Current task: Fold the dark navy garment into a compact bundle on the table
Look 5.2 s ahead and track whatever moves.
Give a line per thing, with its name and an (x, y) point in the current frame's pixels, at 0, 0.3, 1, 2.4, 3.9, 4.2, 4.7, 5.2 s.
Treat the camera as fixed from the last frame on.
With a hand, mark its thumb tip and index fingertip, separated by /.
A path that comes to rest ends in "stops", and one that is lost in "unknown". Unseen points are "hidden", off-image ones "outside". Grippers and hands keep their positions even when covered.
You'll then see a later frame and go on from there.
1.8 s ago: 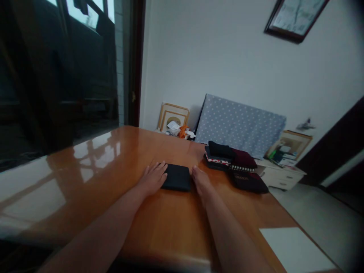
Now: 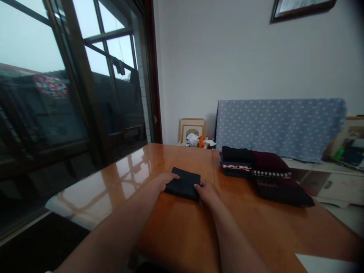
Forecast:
folded dark navy garment: (184, 184) (184, 182) (183, 183) (185, 191) (184, 192) (187, 188) (186, 186) (199, 189)
left hand: (180, 178)/(178, 177) (178, 178)/(179, 175) (175, 180)/(178, 172) (177, 178)/(177, 173) (171, 173)/(175, 174) (166, 167)/(181, 178) (175, 175)/(183, 179) (177, 179)/(181, 176)
right hand: (195, 186)/(200, 190) (200, 176)/(199, 182) (199, 180)/(197, 178) (198, 178)/(195, 179) (191, 185)/(192, 179) (194, 182)/(193, 180) (191, 180)/(190, 182) (207, 189)/(208, 179)

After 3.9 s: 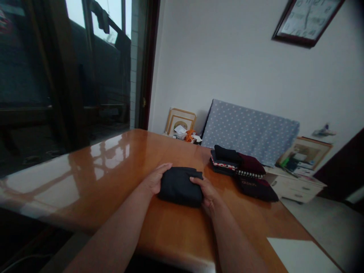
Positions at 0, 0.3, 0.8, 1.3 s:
folded dark navy garment: (181, 186) (183, 183) (182, 181) (196, 185)
left hand: (172, 166)/(173, 167) (167, 160)/(181, 173) (175, 169)/(180, 173) (178, 173)/(180, 170)
right hand: (191, 180)/(191, 174) (193, 178)/(191, 175) (190, 175)/(187, 177) (208, 185)/(207, 175)

